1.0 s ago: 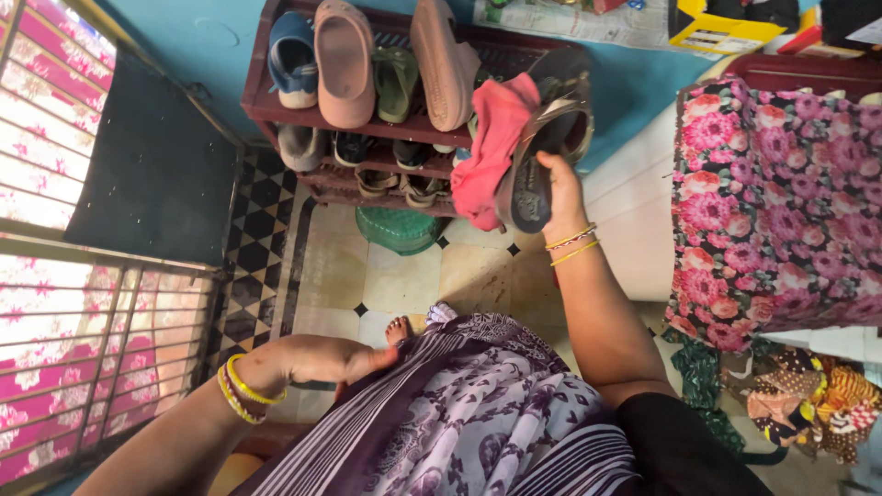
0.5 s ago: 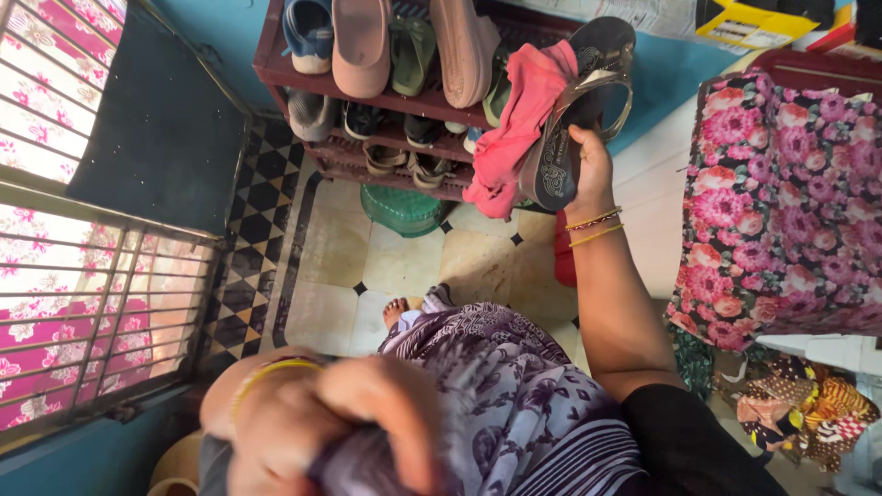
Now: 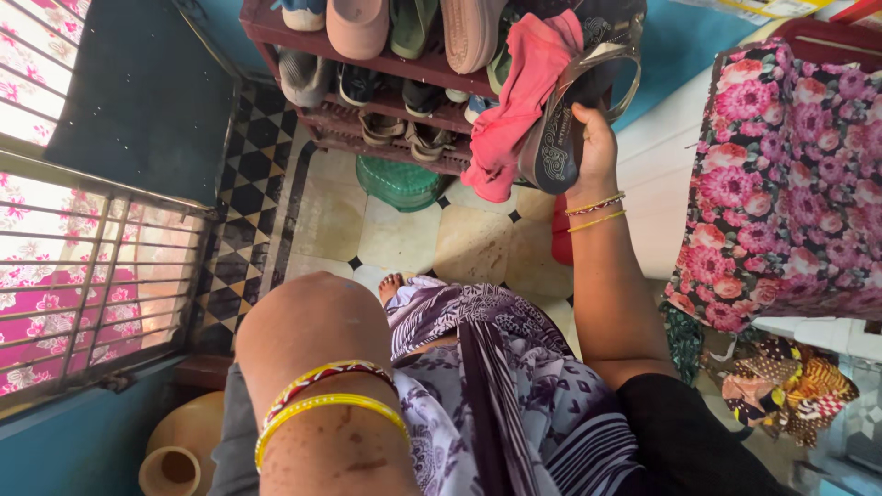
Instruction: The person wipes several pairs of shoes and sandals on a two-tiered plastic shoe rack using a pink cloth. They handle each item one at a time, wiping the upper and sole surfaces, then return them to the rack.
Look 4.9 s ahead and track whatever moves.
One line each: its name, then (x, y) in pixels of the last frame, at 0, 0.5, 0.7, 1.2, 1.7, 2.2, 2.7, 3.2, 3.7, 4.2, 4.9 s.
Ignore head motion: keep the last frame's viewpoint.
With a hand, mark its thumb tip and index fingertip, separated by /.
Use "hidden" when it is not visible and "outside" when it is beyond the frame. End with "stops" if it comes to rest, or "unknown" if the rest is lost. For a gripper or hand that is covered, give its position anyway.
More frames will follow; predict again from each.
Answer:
dark sandal with metallic straps: (582, 96) (581, 85) (578, 85) (579, 75) (589, 69) (835, 121) (826, 179) stops
pink cloth: (515, 103) (516, 92) (516, 88) (512, 81) (498, 141) (465, 136) (469, 122) (537, 150) (529, 203) (527, 57) (545, 75)
pink slide sandal: (358, 19) (358, 19) (358, 19) (358, 19) (358, 19) (358, 19) (358, 19) outside outside outside (499, 1)
right hand: (579, 106)/(569, 80) (574, 96)/(568, 70) (574, 92)/(566, 68) (570, 92)/(556, 79) (584, 84)/(562, 76) (835, 94)/(824, 87) (567, 131)/(583, 104) (556, 152)/(566, 138) (545, 184)/(558, 172) (531, 73)/(562, 35) (524, 89)/(567, 66)

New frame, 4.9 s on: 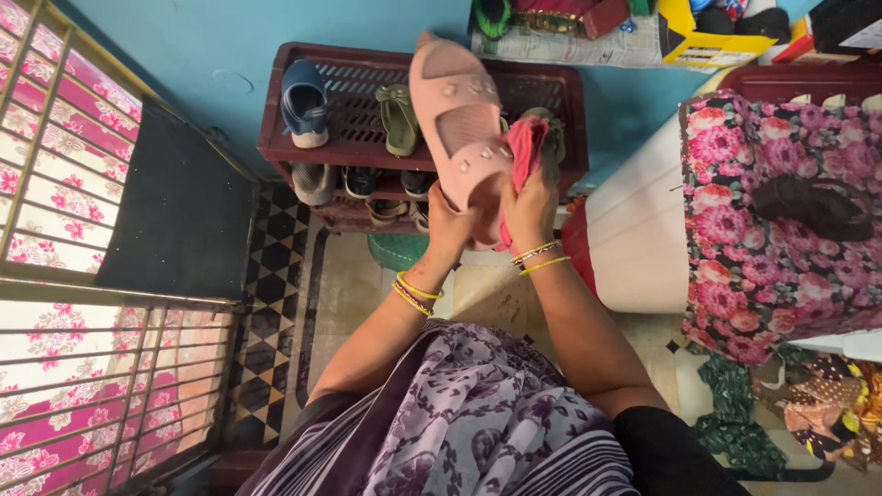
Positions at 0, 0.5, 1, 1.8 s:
pink cloth: (522, 158) (517, 237) (514, 160) (548, 191)
pink slide sandal: (463, 135) (439, 133) (467, 123) (494, 152)
left hand: (478, 203)/(445, 176) (452, 193)/(431, 168) (472, 202)/(427, 166) (472, 220)/(446, 173)
right hand: (507, 172)/(541, 149) (521, 210)/(524, 193) (483, 190)/(476, 170) (576, 136)/(569, 129)

